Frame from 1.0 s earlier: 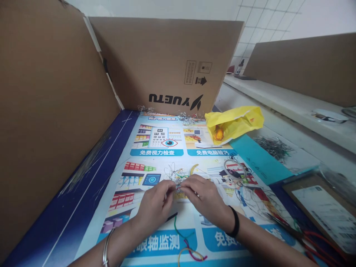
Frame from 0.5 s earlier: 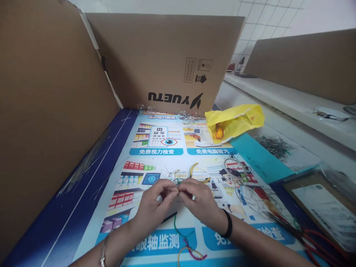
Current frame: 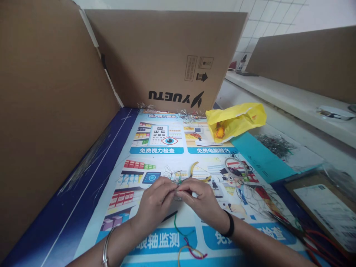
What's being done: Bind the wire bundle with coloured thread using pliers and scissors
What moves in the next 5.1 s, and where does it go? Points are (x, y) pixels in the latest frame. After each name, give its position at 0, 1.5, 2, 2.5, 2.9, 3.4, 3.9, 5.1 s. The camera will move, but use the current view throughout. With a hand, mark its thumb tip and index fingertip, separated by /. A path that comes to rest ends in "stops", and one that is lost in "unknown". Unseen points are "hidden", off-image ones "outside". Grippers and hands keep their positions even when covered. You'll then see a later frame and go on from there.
silver wire bundle with coloured threads: (177, 180) (177, 183) (178, 183) (178, 181) (177, 183) (179, 182) (180, 185) (178, 192)
left hand: (174, 190)/(179, 188) (173, 185)/(171, 188) (176, 189)/(175, 192) (176, 192)/(178, 195) (175, 191)/(175, 193) (177, 192)/(174, 193) (171, 191)/(176, 195) (172, 192)/(177, 196)
right hand: (177, 192)/(177, 194) (182, 189)/(177, 190) (184, 191)/(180, 190) (182, 195)/(177, 194) (183, 196)/(179, 189) (183, 198)/(180, 199) (191, 183)/(190, 189) (181, 188)/(175, 190)

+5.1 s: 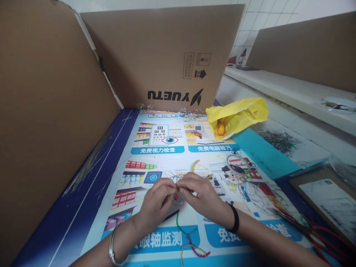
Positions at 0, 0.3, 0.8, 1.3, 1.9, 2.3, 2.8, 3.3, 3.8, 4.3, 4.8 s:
silver wire bundle with coloured threads: (178, 191) (178, 186) (182, 191) (181, 199) (175, 203) (180, 198) (180, 202) (182, 206) (183, 205) (181, 204) (181, 202)
left hand: (172, 191)/(178, 195) (170, 188)/(175, 191) (174, 190)/(174, 200) (176, 189)/(174, 198) (173, 182)/(174, 193) (172, 183)/(176, 191) (180, 188)/(176, 196) (183, 198)/(180, 199) (183, 198)/(178, 201) (181, 193)/(175, 197) (175, 195)/(175, 198)
right hand: (182, 187)/(175, 189) (189, 186)/(183, 189) (193, 182)/(188, 185) (194, 189)/(190, 196) (186, 204)/(178, 210) (189, 195)/(183, 197) (188, 195)/(183, 196) (189, 195)/(182, 196) (189, 193)/(182, 191) (187, 202)/(181, 202) (187, 196)/(181, 195)

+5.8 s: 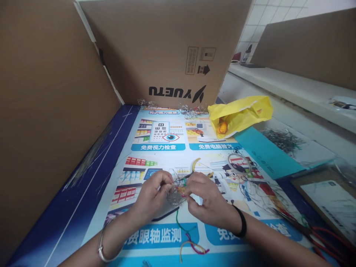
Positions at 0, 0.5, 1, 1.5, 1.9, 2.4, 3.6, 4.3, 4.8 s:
silver wire bundle with coloured threads: (178, 192) (179, 184) (179, 184) (173, 179) (175, 181) (175, 183) (171, 177) stops
yellow thread: (187, 242) (187, 242) (187, 242) (187, 242) (187, 242) (187, 242) (185, 242) (188, 222) (192, 210)
left hand: (170, 183)/(170, 188) (173, 182)/(174, 187) (171, 183)/(174, 187) (166, 177)/(169, 178) (167, 179)/(169, 176) (167, 186)/(170, 183) (162, 176)/(158, 172) (164, 179)/(163, 176) (165, 179)/(167, 178)
right hand: (192, 197)/(188, 201) (193, 186)/(190, 191) (191, 185)/(188, 187) (188, 193)/(186, 197) (197, 238)/(196, 235) (193, 245)/(189, 233) (191, 240)/(192, 243) (194, 221)/(195, 224) (194, 211)/(190, 205)

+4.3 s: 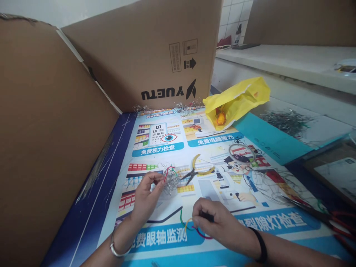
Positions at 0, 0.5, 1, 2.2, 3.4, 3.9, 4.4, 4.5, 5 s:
yellow thread: (189, 221) (192, 209) (189, 196) (187, 180) (186, 174) (186, 173) (181, 172) (181, 172) (181, 176)
left hand: (163, 181)/(161, 178) (164, 181)/(165, 179) (166, 180)/(167, 181) (163, 182)/(163, 180) (158, 177)/(157, 178) (159, 179)/(159, 179) (165, 184)/(164, 183) (165, 184)/(164, 184) (165, 187)/(166, 189)
right hand: (195, 220)/(197, 223) (195, 210)/(191, 204) (193, 202)/(190, 208) (183, 180)/(183, 184) (188, 171)/(189, 172) (189, 167)/(190, 171) (182, 179)/(183, 181) stops

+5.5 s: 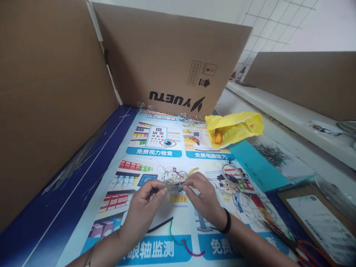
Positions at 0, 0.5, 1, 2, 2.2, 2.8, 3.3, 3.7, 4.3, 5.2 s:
yellow thread: (182, 185) (182, 187) (178, 191) (181, 192) (179, 195) (175, 197) (175, 197) (174, 199) (176, 198) (175, 195)
left hand: (166, 189)/(165, 189) (166, 189)/(166, 187) (169, 195)/(170, 190) (168, 194)/(167, 193) (169, 196)/(170, 196) (169, 199)/(174, 197) (170, 199)/(174, 197) (170, 198)/(171, 200) (170, 198)/(175, 202) (168, 197)/(175, 196)
right hand: (186, 184)/(185, 189) (184, 187)/(185, 192) (181, 196)/(177, 200) (193, 190)/(187, 191) (188, 196)/(186, 202) (181, 198)/(176, 202) (180, 200)/(173, 203) (179, 200)/(174, 204) (181, 199)/(179, 206) (180, 195)/(176, 201)

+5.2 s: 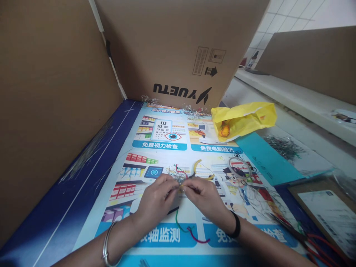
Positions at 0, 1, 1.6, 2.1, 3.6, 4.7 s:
silver wire bundle with coloured threads: (179, 177) (178, 177) (181, 197) (182, 202) (184, 208) (172, 188)
yellow thread: (181, 187) (180, 189) (181, 189) (180, 191) (182, 192) (174, 178)
left hand: (173, 188)/(180, 188) (175, 190)/(175, 196) (175, 191)/(173, 196) (174, 192)/(175, 196) (184, 194)/(182, 201) (172, 172)/(171, 179)
right hand: (185, 187)/(181, 192) (184, 191)/(182, 196) (184, 190)/(183, 193) (184, 194)/(179, 194) (185, 193)/(178, 196) (179, 181)/(177, 185)

